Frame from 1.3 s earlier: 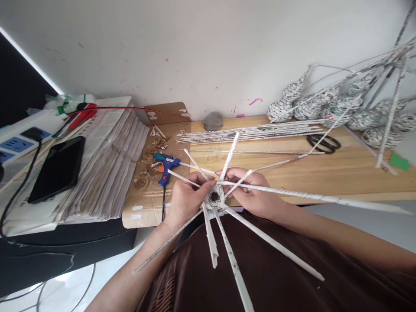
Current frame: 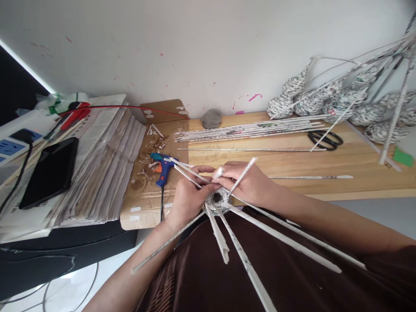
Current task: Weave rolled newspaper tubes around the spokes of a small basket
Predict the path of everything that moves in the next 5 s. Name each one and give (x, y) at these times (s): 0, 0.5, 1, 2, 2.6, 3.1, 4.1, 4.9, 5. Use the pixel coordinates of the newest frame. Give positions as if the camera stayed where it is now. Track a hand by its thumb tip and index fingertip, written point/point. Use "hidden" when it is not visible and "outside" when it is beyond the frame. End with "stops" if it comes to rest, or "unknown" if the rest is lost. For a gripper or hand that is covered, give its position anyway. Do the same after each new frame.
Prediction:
small woven newspaper basket with spokes: (217, 200) (221, 202) (210, 189) (215, 193) (216, 195) (214, 196) (212, 199) stops
left hand: (222, 185)/(215, 173) (223, 186)/(223, 187) (206, 173)/(204, 173) (216, 188)/(217, 179) (211, 186)/(211, 180) (208, 182)/(209, 178) (211, 186)/(209, 183) stops
right hand: (215, 180)/(211, 184) (215, 178)/(211, 183) (227, 182)/(224, 186) (214, 175)/(218, 183) (212, 177)/(215, 183) (209, 184)/(214, 185) (213, 189)/(217, 183) (214, 182)/(215, 182) (214, 181)/(215, 179)

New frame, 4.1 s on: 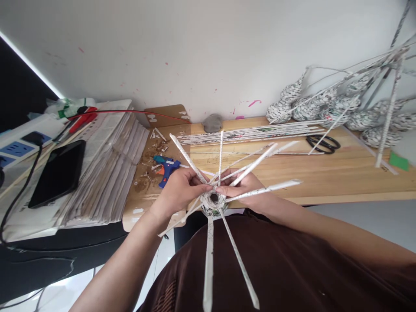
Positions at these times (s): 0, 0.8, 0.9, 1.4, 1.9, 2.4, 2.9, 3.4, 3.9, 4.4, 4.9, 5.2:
small woven newspaper basket with spokes: (214, 200) (215, 202) (216, 202) (218, 203) (218, 203) (218, 204) (217, 202) (216, 202) (216, 203) (212, 197) (207, 192) (206, 196)
left hand: (213, 187)/(211, 185) (216, 187)/(212, 187) (216, 187)/(211, 187) (216, 188)/(212, 191) (209, 192)/(215, 192) (207, 191)/(217, 188) (210, 190)/(212, 191) (216, 186)/(211, 187) (221, 190)/(215, 181) (213, 180)/(208, 181) (204, 176)/(200, 178) (205, 180)/(202, 181)
right hand: (216, 190)/(219, 185) (216, 184)/(217, 183) (216, 183)/(217, 181) (216, 175)/(216, 174) (216, 183)/(221, 181) (216, 190)/(219, 179) (217, 184)/(220, 177) (219, 185)/(220, 177) (218, 187)/(216, 179) (226, 172)/(225, 181) (219, 196)/(214, 183) (209, 200)/(208, 188)

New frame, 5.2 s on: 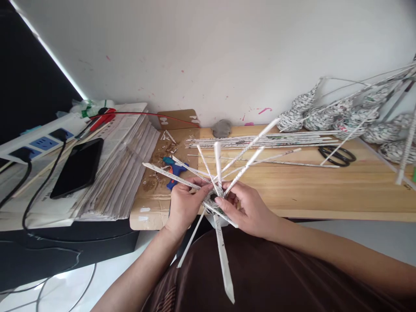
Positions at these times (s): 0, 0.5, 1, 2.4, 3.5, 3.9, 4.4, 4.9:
right hand: (216, 204)/(215, 192) (219, 191)/(216, 190) (221, 190)/(219, 190) (219, 184)/(219, 181) (219, 181)/(220, 182) (215, 185)/(219, 185) (215, 179)/(222, 186) (219, 186)/(221, 187)

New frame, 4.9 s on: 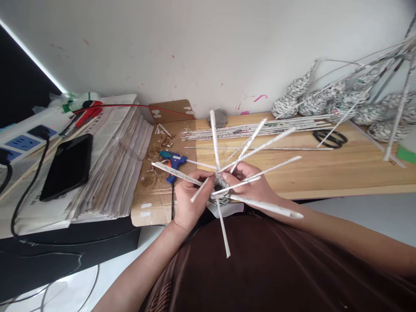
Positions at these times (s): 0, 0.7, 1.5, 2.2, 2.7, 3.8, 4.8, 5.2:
left hand: (212, 177)/(213, 175) (213, 176)/(215, 174) (212, 179)/(217, 178) (216, 179)/(218, 173) (216, 180)/(222, 169) (214, 178)/(214, 178) (209, 176)/(206, 178) (212, 175)/(208, 182)

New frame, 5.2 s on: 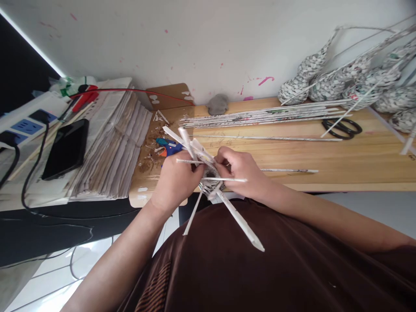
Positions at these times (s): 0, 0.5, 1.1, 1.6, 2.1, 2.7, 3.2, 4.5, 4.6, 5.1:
left hand: (202, 164)/(199, 171) (207, 166)/(206, 173) (209, 165)/(209, 167) (214, 184)/(221, 167) (208, 176)/(203, 165) (203, 173)/(202, 165) (202, 173)/(204, 161) (206, 174)/(211, 170) (206, 173)/(212, 171) (210, 172)/(212, 169)
right hand: (219, 167)/(219, 168) (215, 162)/(220, 167) (219, 168)/(216, 167) (216, 170)/(211, 166) (217, 170)/(211, 165) (217, 169)/(210, 174) (213, 169)/(208, 174) (220, 172)/(217, 179) (220, 171)/(215, 179) (220, 170)/(214, 174)

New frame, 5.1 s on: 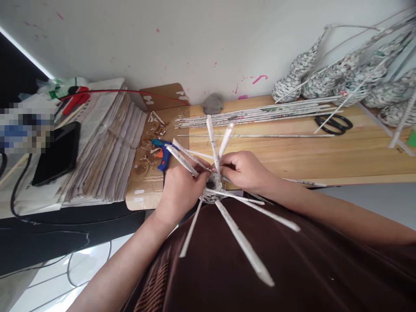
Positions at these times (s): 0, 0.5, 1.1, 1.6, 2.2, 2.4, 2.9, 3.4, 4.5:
small woven newspaper basket with spokes: (212, 187) (212, 188) (212, 189) (213, 186) (207, 180) (205, 181) (209, 180) (211, 175) (213, 177)
left hand: (206, 171)/(209, 168) (206, 173)/(211, 171) (210, 172)/(211, 171) (209, 183)/(207, 163) (207, 169)/(205, 161) (205, 166)/(205, 161) (207, 164)/(208, 166) (205, 161)/(207, 161) (208, 163)/(211, 161)
right hand: (217, 169)/(211, 173) (218, 172)/(217, 177) (217, 172)/(218, 179) (217, 171)/(213, 174) (213, 163)/(200, 161) (213, 162)/(200, 161) (209, 164)/(205, 162) (209, 166)/(210, 165) (213, 152)/(215, 151)

